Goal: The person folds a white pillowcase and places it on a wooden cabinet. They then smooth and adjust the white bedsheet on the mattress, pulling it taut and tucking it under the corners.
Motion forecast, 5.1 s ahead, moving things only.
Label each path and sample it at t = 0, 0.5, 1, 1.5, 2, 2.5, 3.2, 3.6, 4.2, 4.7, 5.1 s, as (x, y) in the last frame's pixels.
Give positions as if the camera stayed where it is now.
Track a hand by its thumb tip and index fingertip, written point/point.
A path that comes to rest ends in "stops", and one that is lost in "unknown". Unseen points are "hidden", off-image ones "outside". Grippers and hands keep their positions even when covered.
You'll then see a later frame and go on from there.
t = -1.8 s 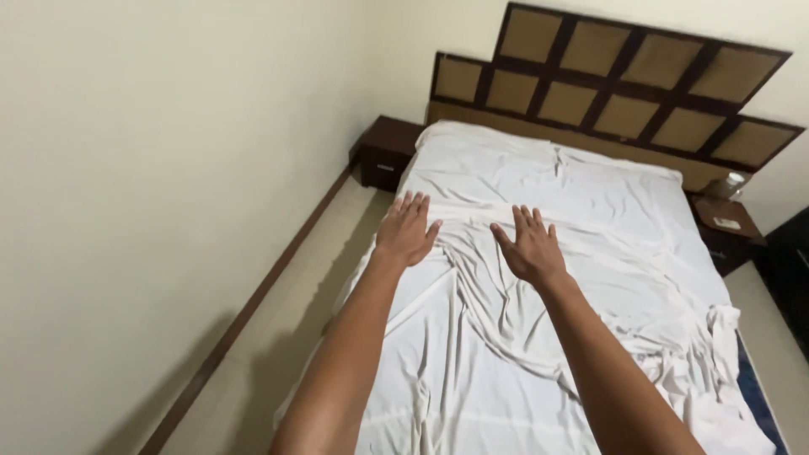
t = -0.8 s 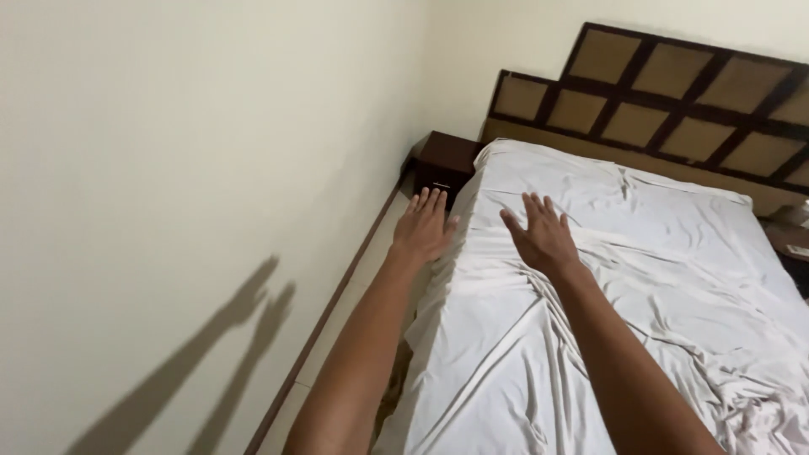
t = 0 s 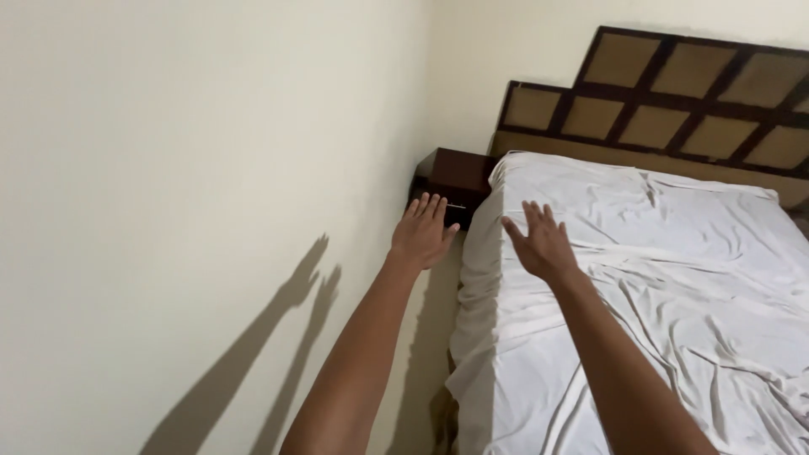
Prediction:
white bedsheet: (638, 310) (638, 310) (638, 310) (638, 310) (638, 310) (638, 310) (563, 201) (567, 204) (577, 209) (574, 208) (559, 202)
left hand: (456, 224)/(441, 197) (466, 169)/(454, 152) (483, 126)/(474, 115) (501, 107)/(495, 99) (523, 141)/(518, 135) (524, 185)/(523, 178) (528, 186)/(526, 176) (545, 187)/(543, 178) (558, 189)/(556, 179) (548, 186)/(548, 176) (532, 184)/(528, 174)
right hand: (506, 220)/(530, 199) (525, 178)/(546, 167) (524, 128)/(543, 121) (527, 105)/(543, 103) (535, 138)/(549, 135) (528, 186)/(540, 183) (529, 187)/(539, 183) (547, 189)/(556, 184) (560, 190)/(571, 187) (553, 185)/(564, 182) (534, 185)/(545, 181)

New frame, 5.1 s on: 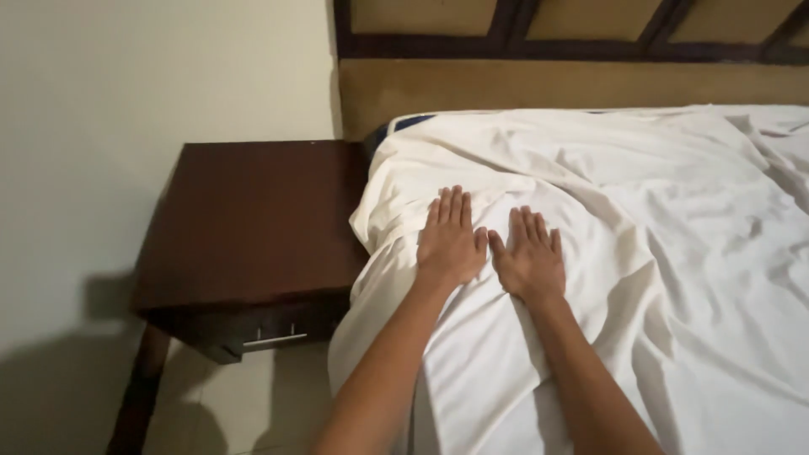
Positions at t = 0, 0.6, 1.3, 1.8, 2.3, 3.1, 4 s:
white bedsheet: (594, 284) (578, 262) (616, 260) (607, 271) (577, 260) (596, 256) (564, 253)
left hand: (483, 224)/(463, 187) (504, 194)/(492, 156) (527, 196)/(514, 160) (470, 229)/(453, 191) (472, 216)/(456, 179) (494, 185)/(484, 150) (419, 204)/(404, 168)
right hand: (491, 229)/(519, 203) (517, 196)/(549, 166) (537, 200)/(563, 174) (479, 208)/(504, 171) (474, 208)/(487, 177) (499, 177)/(514, 151) (427, 198)/(441, 158)

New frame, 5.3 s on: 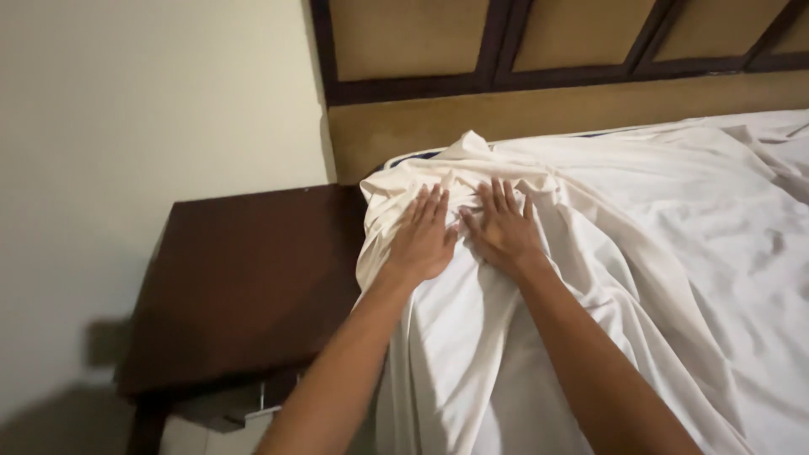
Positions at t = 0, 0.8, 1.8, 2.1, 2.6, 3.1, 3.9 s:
white bedsheet: (600, 291) (575, 287) (592, 298) (605, 303) (632, 321) (673, 322) (696, 382)
left hand: (454, 228)/(442, 192) (467, 232)/(451, 201) (475, 216)/(461, 186) (484, 227)/(467, 189) (500, 272)/(485, 241) (514, 304)/(499, 267) (532, 249)/(505, 197)
right hand: (461, 221)/(485, 188) (469, 231)/(479, 199) (482, 222)/(497, 192) (488, 231)/(505, 201) (502, 278)/(512, 249) (520, 300)/(533, 268) (604, 261)/(624, 209)

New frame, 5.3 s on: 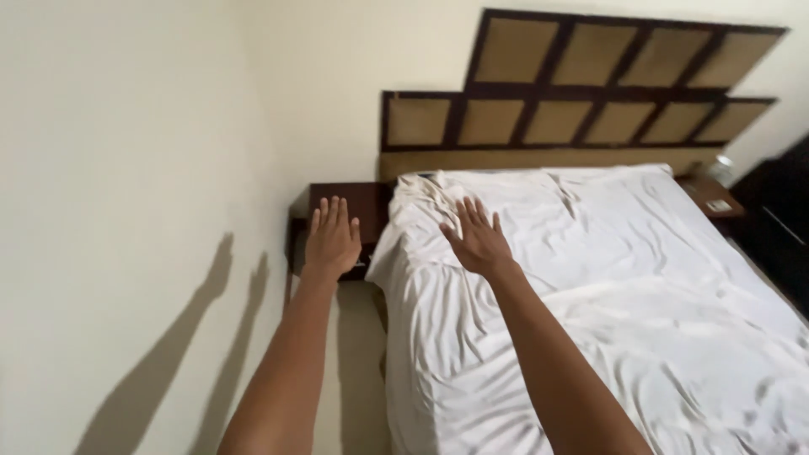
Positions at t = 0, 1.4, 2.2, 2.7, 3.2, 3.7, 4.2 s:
white bedsheet: (588, 310) (588, 310) (588, 310) (588, 310) (591, 429) (585, 433) (600, 452)
left hand: (357, 219)/(342, 198) outside outside outside outside outside outside
right hand: (444, 228)/(462, 201) outside outside outside outside outside outside

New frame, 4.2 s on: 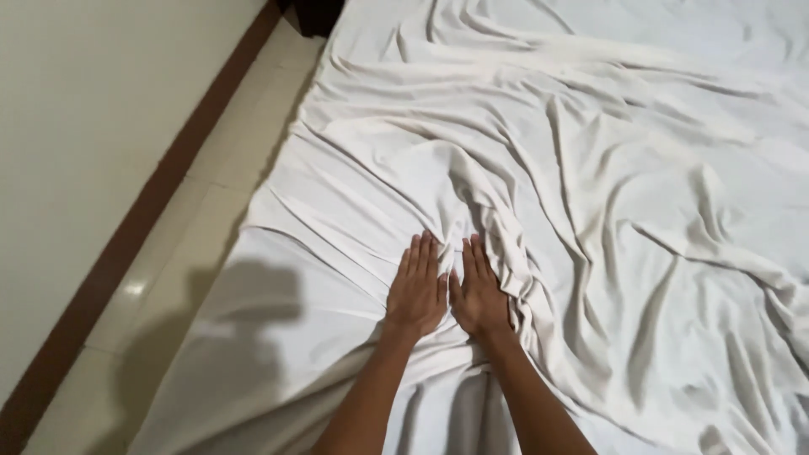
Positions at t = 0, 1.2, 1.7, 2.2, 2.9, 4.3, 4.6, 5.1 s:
white bedsheet: (518, 215) (611, 207) (611, 207) (611, 207) (611, 207) (611, 207) (611, 207) outside
left hand: (444, 274)/(430, 237) (468, 266)/(432, 192) unknown
right hand: (452, 272)/(468, 240) (637, 335)/(702, 258) unknown

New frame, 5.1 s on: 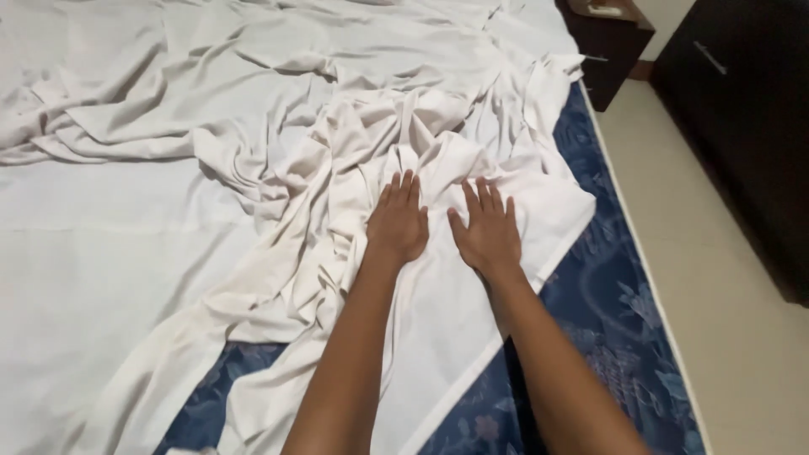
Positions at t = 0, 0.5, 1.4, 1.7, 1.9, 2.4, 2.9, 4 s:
white bedsheet: (253, 158) (252, 147) (227, 148) (236, 133) (242, 130) (261, 143) (284, 153) (204, 196)
left hand: (425, 203)/(414, 170) (439, 226)/(426, 198) (469, 217)/(467, 192) (350, 206)/(336, 170) (345, 220)/(338, 189) (404, 248)/(401, 217) (486, 290)/(483, 252) (338, 263)/(319, 224)
right hand: (451, 209)/(470, 175) (457, 235)/(470, 204) (507, 212)/(519, 195) (356, 208)/(381, 170) (346, 225)/(365, 194) (409, 257)/(422, 227) (490, 303)/(507, 267) (332, 269)/(352, 227)

